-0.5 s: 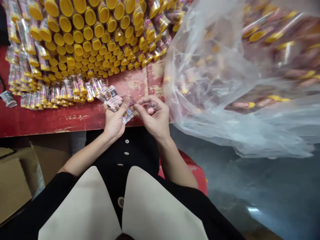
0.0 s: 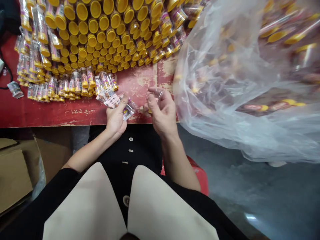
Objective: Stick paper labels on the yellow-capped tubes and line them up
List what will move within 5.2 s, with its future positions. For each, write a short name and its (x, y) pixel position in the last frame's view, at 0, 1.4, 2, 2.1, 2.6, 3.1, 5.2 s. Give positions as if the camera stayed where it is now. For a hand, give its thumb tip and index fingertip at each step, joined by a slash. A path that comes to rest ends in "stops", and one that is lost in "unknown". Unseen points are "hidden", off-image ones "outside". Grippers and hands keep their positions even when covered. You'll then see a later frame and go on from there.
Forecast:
bunch of printed paper labels: (116, 104) (121, 108) (125, 108) (126, 109) (129, 109) (127, 111) (129, 102)
clear yellow-capped tube: (157, 101) hidden (153, 116) (155, 117) (148, 116) (143, 112) hidden
left hand: (130, 93)/(123, 97) (128, 93)/(131, 96) (144, 105)/(137, 105) (146, 107)/(139, 106) (149, 113)/(144, 113) (148, 119)/(142, 117) (146, 95)/(137, 101)

